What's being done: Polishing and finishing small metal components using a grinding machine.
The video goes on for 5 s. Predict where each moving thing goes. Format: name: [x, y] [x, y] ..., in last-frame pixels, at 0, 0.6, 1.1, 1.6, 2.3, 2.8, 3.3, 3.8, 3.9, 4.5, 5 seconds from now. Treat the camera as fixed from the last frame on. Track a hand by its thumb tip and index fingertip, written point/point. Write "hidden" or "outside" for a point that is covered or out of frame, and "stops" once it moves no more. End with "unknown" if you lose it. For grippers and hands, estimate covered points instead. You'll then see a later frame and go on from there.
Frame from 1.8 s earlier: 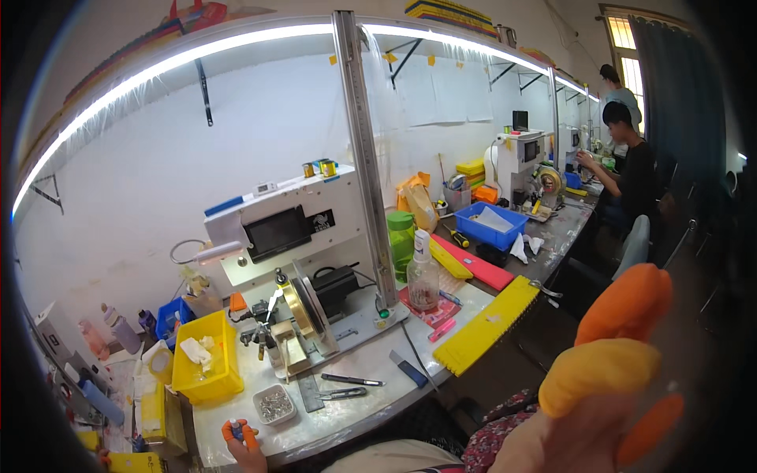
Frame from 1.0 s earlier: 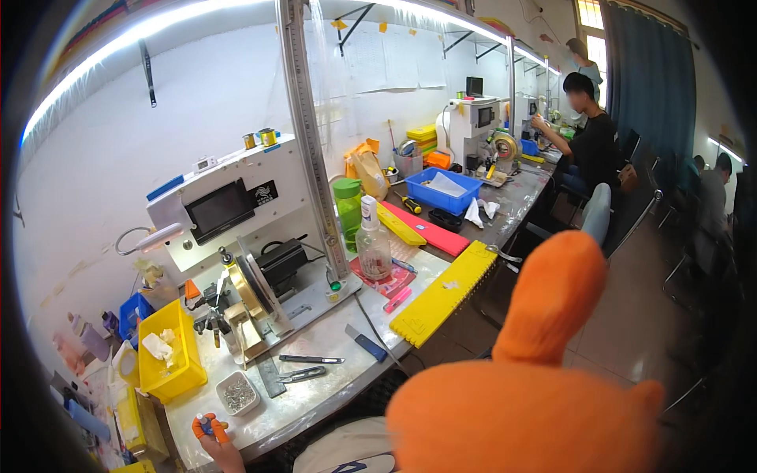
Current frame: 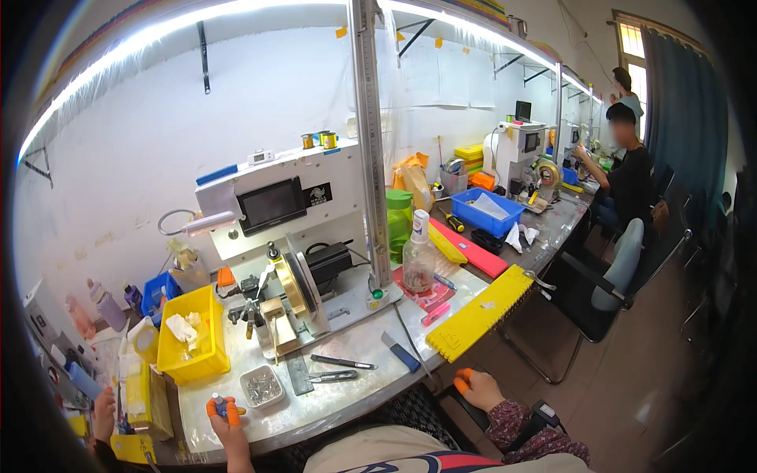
right hand: [456, 384]/[459, 375] [447, 397]/[452, 379] unknown

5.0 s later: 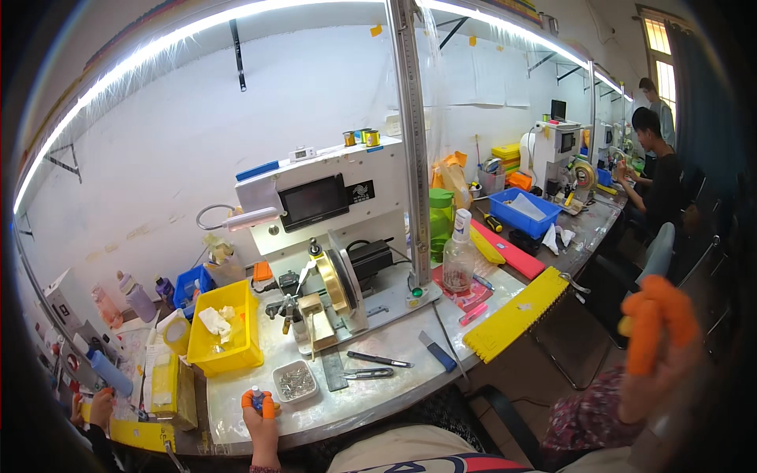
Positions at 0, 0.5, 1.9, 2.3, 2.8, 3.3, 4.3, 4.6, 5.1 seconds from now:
right hand: [623, 317]/[633, 299] [463, 410]/[469, 397] [463, 410]/[467, 399] unknown

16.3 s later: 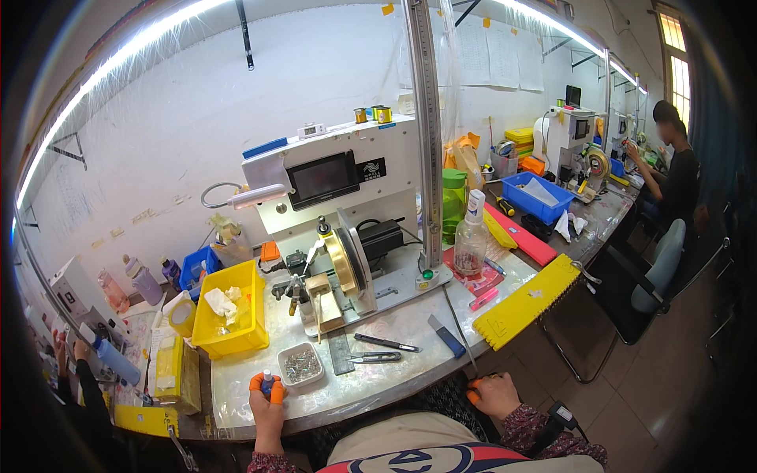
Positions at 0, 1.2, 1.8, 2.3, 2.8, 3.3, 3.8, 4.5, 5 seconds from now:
right hand: [470, 395]/[473, 388] [470, 395]/[474, 388] [470, 395]/[474, 388] [470, 395]/[474, 388] [470, 394]/[474, 388] [454, 405]/[454, 395] [437, 407]/[418, 381] outside [278, 472]/[237, 437]

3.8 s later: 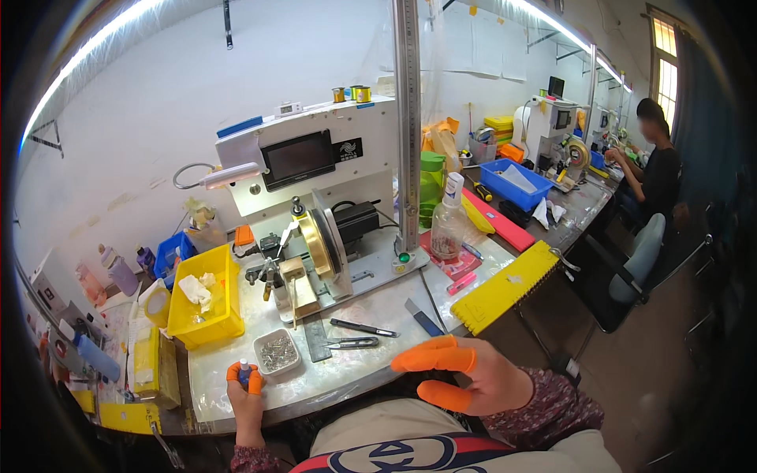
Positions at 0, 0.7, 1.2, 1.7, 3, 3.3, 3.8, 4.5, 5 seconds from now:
right hand: [422, 393]/[402, 367] outside outside/[216, 438] outside outside outside outside [441, 441]/[405, 421] [406, 368]/[398, 352]

